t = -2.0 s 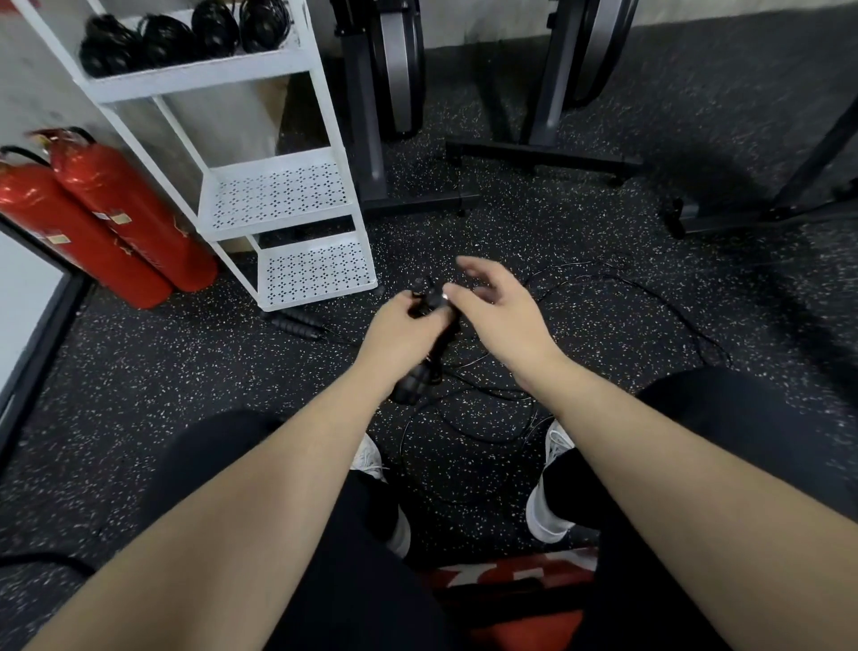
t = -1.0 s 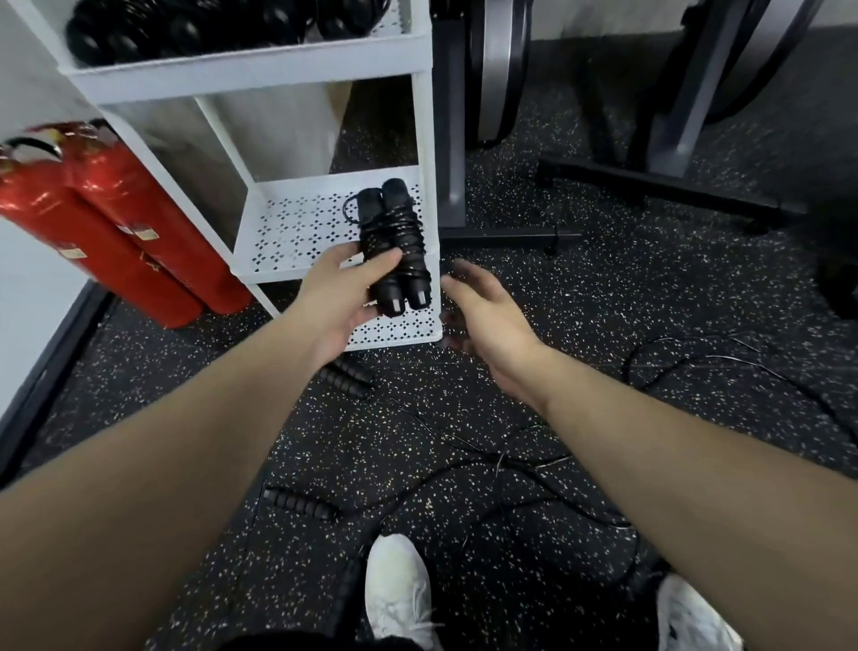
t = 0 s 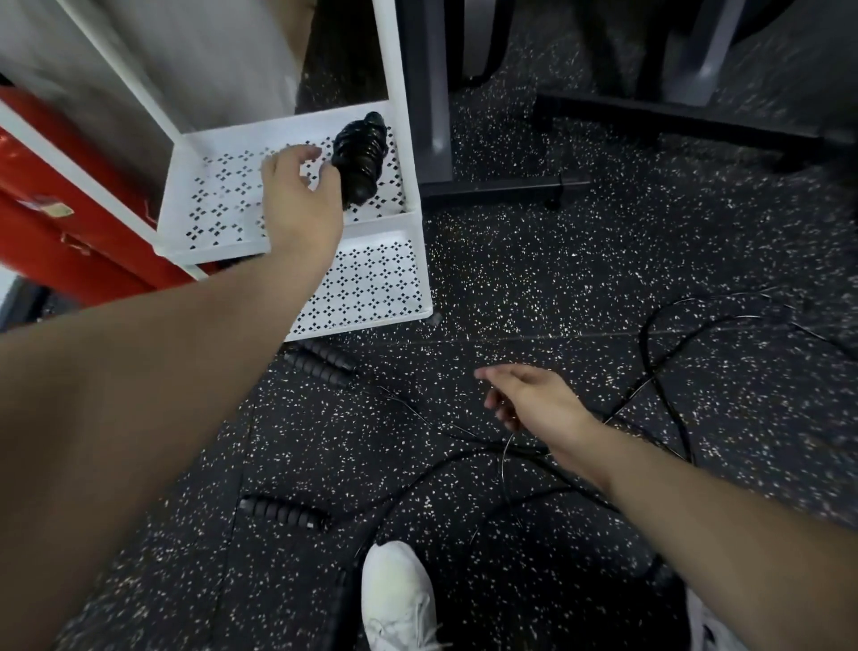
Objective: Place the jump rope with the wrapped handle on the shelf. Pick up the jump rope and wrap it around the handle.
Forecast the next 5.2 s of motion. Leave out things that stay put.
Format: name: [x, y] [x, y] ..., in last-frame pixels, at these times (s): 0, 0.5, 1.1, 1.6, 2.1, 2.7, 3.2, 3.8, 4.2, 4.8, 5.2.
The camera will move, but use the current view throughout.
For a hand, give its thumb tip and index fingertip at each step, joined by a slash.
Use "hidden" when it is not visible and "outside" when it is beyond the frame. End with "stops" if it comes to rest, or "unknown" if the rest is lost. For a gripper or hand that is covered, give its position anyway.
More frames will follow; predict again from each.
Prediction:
black jump rope with foam handles: [315, 534] [315, 534] [299, 559] [292, 566] outside hidden hidden hidden hidden hidden hidden
left hand: [324, 161]/[320, 152] [379, 487]/[372, 455] [360, 530]/[350, 506] [373, 509]/[382, 502] [458, 466]/[474, 464] outside/[824, 401] unknown
right hand: [492, 372]/[474, 375] [472, 444]/[469, 474] [433, 480]/[432, 505] [426, 509]/[413, 464] [464, 460]/[475, 469] unknown

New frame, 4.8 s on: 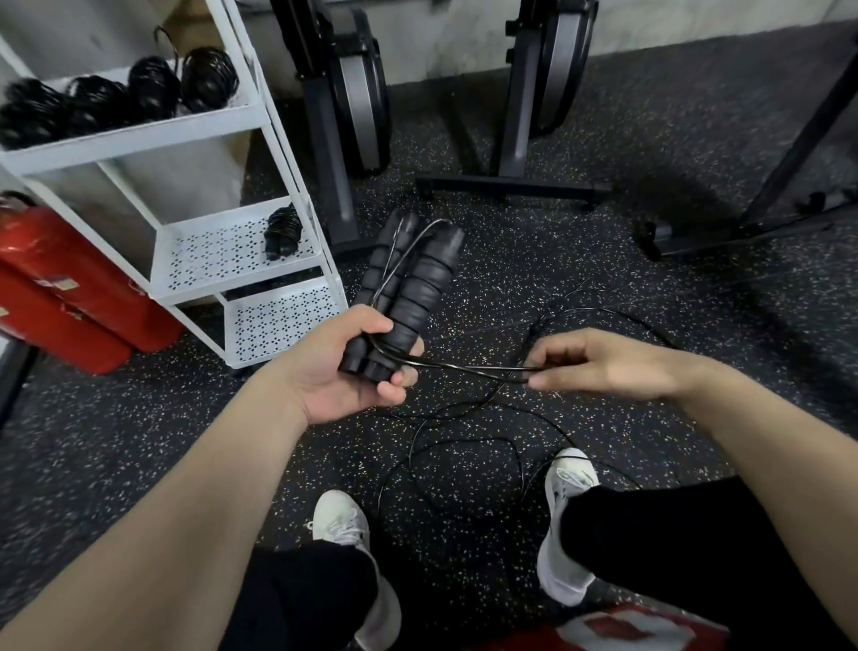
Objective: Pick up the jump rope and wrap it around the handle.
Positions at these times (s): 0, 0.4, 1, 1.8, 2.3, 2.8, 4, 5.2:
black jump rope with foam handles: [402, 295] [482, 405] [442, 419] [387, 280] [432, 323] [446, 457] [398, 286] [441, 428]
left hand: [407, 340]/[429, 334] [441, 445]/[465, 405] [450, 434]/[442, 422] [377, 309]/[402, 303] [404, 337]/[419, 342] [422, 450]/[436, 429] [376, 312]/[396, 308] [432, 448]/[444, 412]
right hand: [519, 379]/[532, 390] [503, 368]/[516, 375] [444, 383]/[471, 399] [486, 394]/[494, 434] [493, 380]/[500, 417] [486, 372]/[492, 390] [481, 364]/[458, 386] [458, 365]/[491, 373]

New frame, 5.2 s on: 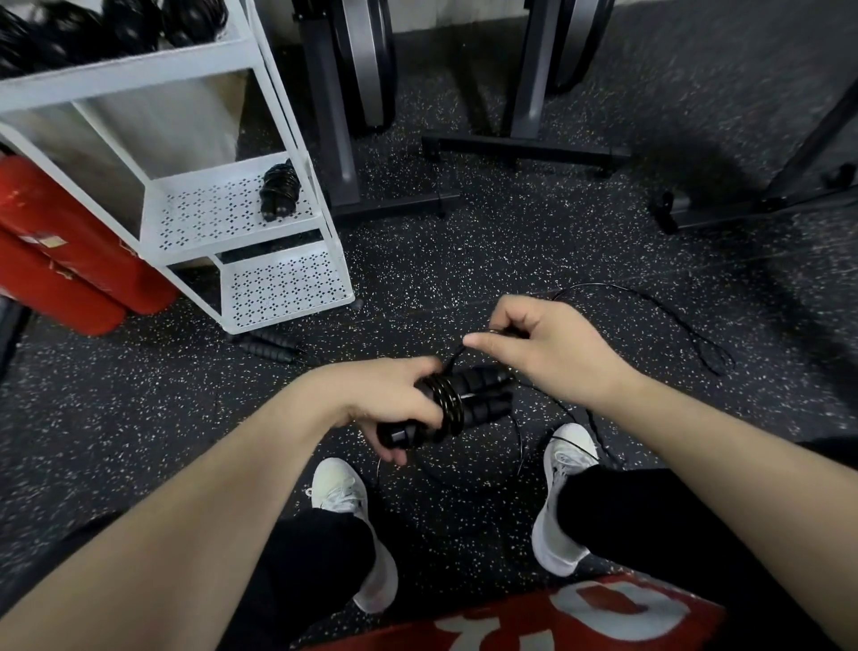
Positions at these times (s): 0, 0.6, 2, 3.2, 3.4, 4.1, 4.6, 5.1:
black jump rope with foam handles: [446, 404] [448, 330] [445, 408] [384, 286] [399, 311] [437, 407] [424, 361] [420, 333]
left hand: [436, 423]/[449, 387] [448, 368]/[456, 317] [461, 383]/[470, 380] [374, 269]/[418, 275] [390, 285]/[436, 300] [474, 400]/[473, 340] [450, 322]/[463, 308] [429, 266]/[448, 313]
right hand: [467, 338]/[502, 348] [488, 325]/[502, 364] [456, 352]/[462, 349] [510, 303]/[500, 339] [492, 330]/[502, 364] [477, 345]/[495, 348] [481, 312]/[459, 294] [485, 311]/[459, 282]

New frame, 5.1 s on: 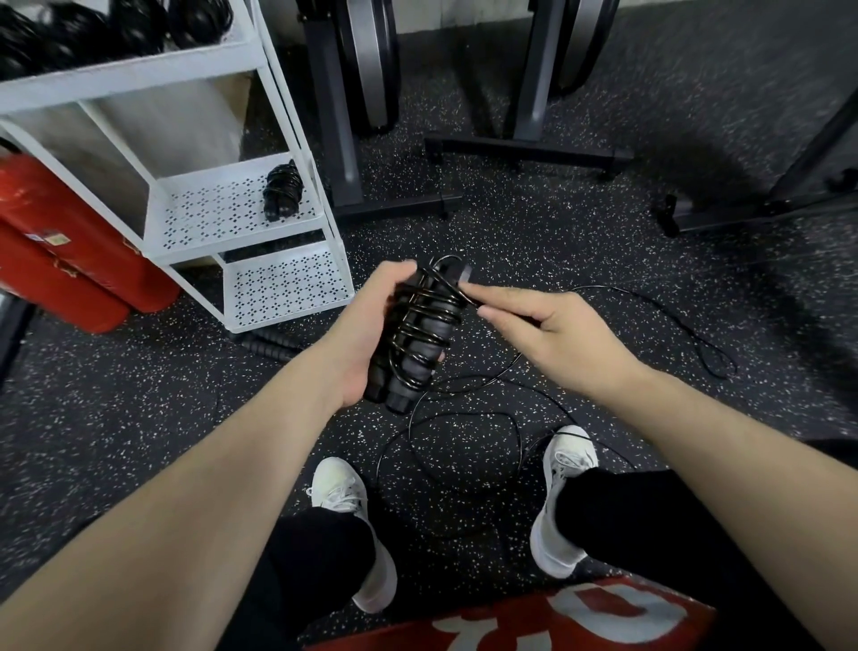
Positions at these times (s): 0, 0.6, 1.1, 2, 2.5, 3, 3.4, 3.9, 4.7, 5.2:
black jump rope with foam handles: [420, 334] [390, 314] [424, 404] [425, 389] [423, 364] [423, 366] [422, 352] [427, 341] [438, 343] [444, 355]
left hand: [429, 268]/[448, 314] [398, 249]/[427, 289] [470, 367]/[474, 357] [484, 363]/[471, 334] [453, 304]/[440, 298] [447, 275]/[452, 311] [419, 276]/[421, 291] [430, 274]/[421, 272] [448, 289]/[437, 274] [462, 308]/[468, 287]
right hand: [484, 313]/[459, 284] [503, 291]/[490, 320] [487, 352]/[498, 351] [467, 340]/[452, 340] [476, 334]/[475, 334] [475, 331]/[459, 319] [469, 340]/[472, 317] [527, 263]/[524, 268] [494, 282]/[507, 257] [486, 313]/[481, 299]

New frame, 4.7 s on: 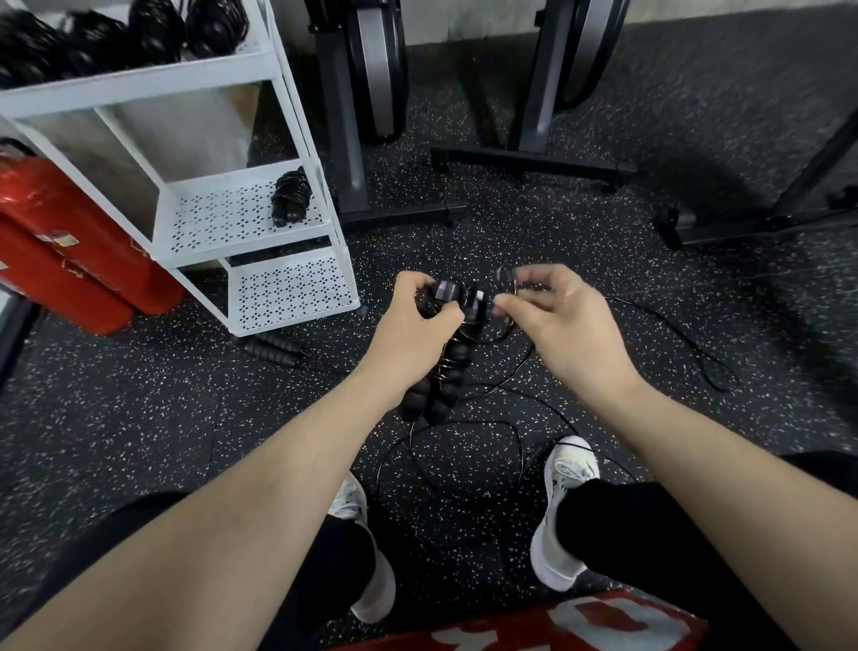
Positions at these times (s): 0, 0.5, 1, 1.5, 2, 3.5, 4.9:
black jump rope with foam handles: [445, 352] [450, 363] [449, 379] [442, 392] [453, 391] [453, 395] [410, 277]
left hand: [456, 298]/[445, 283] [469, 317]/[476, 297] [463, 316]/[474, 310] [459, 344]/[474, 328] [471, 340]/[474, 318] [478, 338]/[482, 320] [409, 264]/[396, 270]
right hand: [501, 292]/[514, 268] [493, 322]/[488, 308] [486, 327]/[482, 307] [479, 334]/[475, 320] [483, 333]/[481, 328] [476, 330]/[455, 321] [417, 267]/[437, 235]

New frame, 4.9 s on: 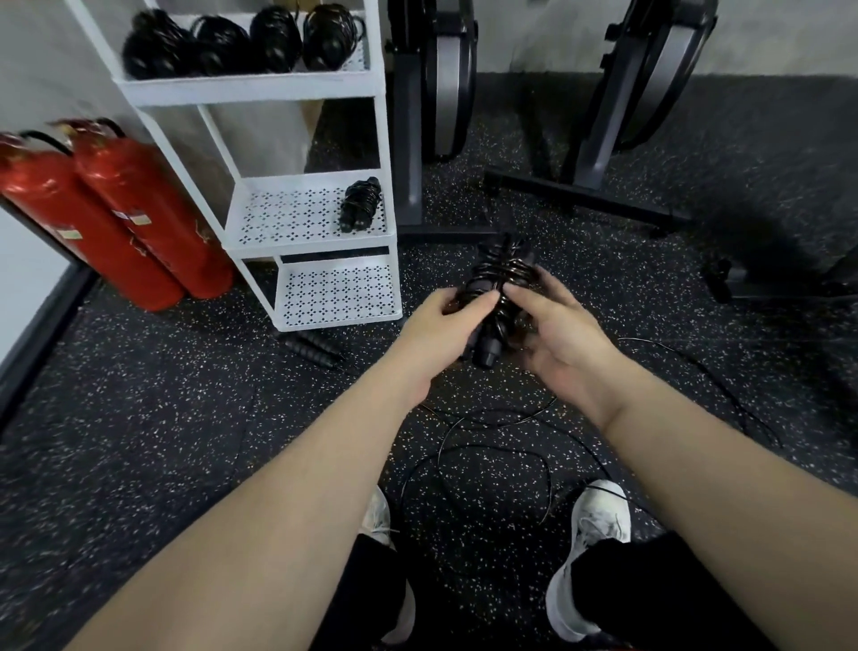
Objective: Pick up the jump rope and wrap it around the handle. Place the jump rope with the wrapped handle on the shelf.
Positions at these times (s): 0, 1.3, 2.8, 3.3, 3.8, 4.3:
black jump rope with foam handles: [496, 302] [323, 198] hidden [338, 209] stops
black jump rope with foam handles: [311, 348] [311, 348] [311, 348] [402, 390] [481, 363] [558, 414]
left hand: [499, 290]/[475, 292] [315, 198]/[305, 206] [369, 388]/[376, 383] [421, 376]/[419, 377] [509, 362]/[513, 351] [607, 396]/[600, 354]
right hand: [502, 293]/[520, 264] [409, 302]/[414, 303] [449, 403]/[446, 405] [433, 388]/[434, 384] [532, 292]/[537, 326] [703, 245]/[710, 282]

